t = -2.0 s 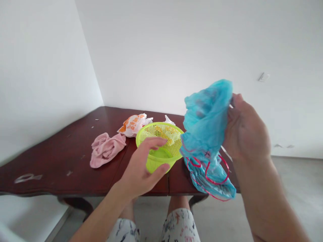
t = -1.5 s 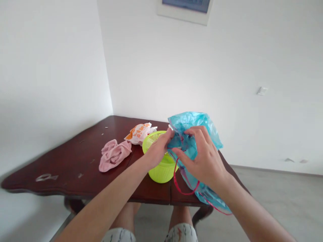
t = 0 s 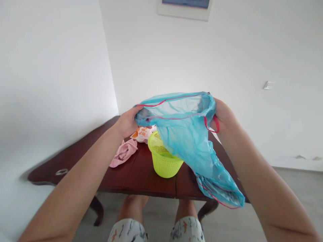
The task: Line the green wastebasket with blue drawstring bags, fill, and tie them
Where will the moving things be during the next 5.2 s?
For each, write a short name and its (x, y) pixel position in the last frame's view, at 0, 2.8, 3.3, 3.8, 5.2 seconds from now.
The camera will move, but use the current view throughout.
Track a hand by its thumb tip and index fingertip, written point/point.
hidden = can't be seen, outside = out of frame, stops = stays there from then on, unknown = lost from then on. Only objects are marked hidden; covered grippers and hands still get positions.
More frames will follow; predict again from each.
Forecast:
blue drawstring bag: (182, 128) (169, 142) (170, 143) (170, 143) (170, 146)
left hand: (147, 104)/(149, 111) (154, 131)/(152, 131) (149, 144)/(155, 140) (148, 151)/(150, 152) (150, 158)/(149, 157)
right hand: (197, 92)/(200, 97) (190, 147)/(189, 139) (197, 155)/(186, 146) (194, 152)/(192, 150) (185, 161)/(184, 161)

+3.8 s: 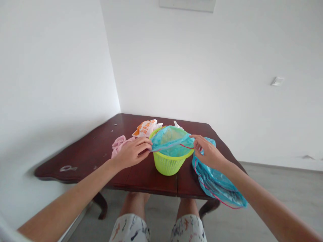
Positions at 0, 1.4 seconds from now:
left hand: (149, 150)/(151, 151) (151, 157)/(151, 155)
right hand: (196, 151)/(194, 149) (187, 160)/(186, 160)

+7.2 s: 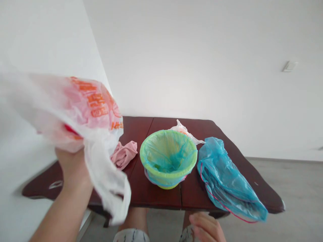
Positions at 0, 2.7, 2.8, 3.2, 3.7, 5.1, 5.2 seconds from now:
white plastic bag with orange print: hidden outside outside outside (146, 150) (164, 158) (164, 158)

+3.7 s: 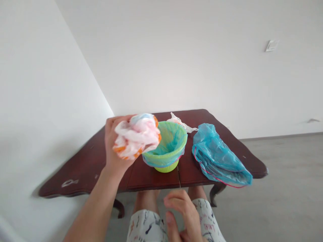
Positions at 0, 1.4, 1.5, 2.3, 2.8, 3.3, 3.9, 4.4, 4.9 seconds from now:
blue drawstring bag: (168, 144) (161, 142) (161, 142) (161, 139) (164, 136) (163, 135) (164, 137) (162, 132) (162, 138)
white plastic bag with orange print: (137, 136) (159, 145) stops
left hand: (149, 131)/(140, 116) (148, 163)/(151, 164) (148, 165)/(152, 165) (134, 152)/(131, 151) (130, 116)/(136, 121) (139, 129)/(138, 127) (146, 123)/(146, 117) (134, 119)/(133, 115) (131, 140)/(127, 133)
right hand: (171, 214)/(166, 207) (179, 159)/(175, 157) (180, 159)/(176, 159) (190, 141)/(189, 140) (185, 126)/(181, 122) (185, 112)/(182, 111) (177, 121)/(179, 124) (184, 111)/(183, 111) (197, 128)/(201, 119)

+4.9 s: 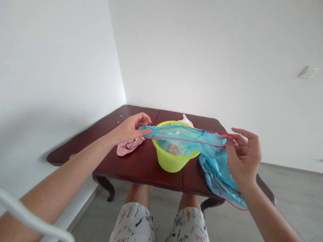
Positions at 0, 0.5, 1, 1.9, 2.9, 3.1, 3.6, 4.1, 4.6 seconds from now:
blue drawstring bag: (182, 139) (176, 149) (178, 151) (180, 150) (184, 138) (186, 137) (189, 128) (185, 139) (184, 141)
left hand: (152, 133)/(148, 125) (146, 150)/(142, 149) (153, 144)/(143, 148) unknown
right hand: (225, 140)/(232, 131) (225, 173)/(224, 171) (222, 180)/(219, 186) (233, 177)/(228, 184) (237, 143)/(234, 149) (242, 139)/(236, 141) (234, 120)/(236, 98) (243, 104)/(230, 103) (228, 143)/(216, 136)

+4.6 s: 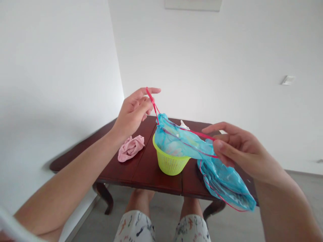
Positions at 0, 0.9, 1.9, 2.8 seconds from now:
blue drawstring bag: (178, 141) hidden (185, 146) (180, 144)
left hand: (154, 101)/(160, 92) (196, 151)/(193, 159) (182, 139)/(189, 136) (173, 159)/(188, 157)
right hand: (210, 139)/(203, 135) (191, 153)/(179, 148) (188, 149)/(181, 138) (196, 122)/(195, 131)

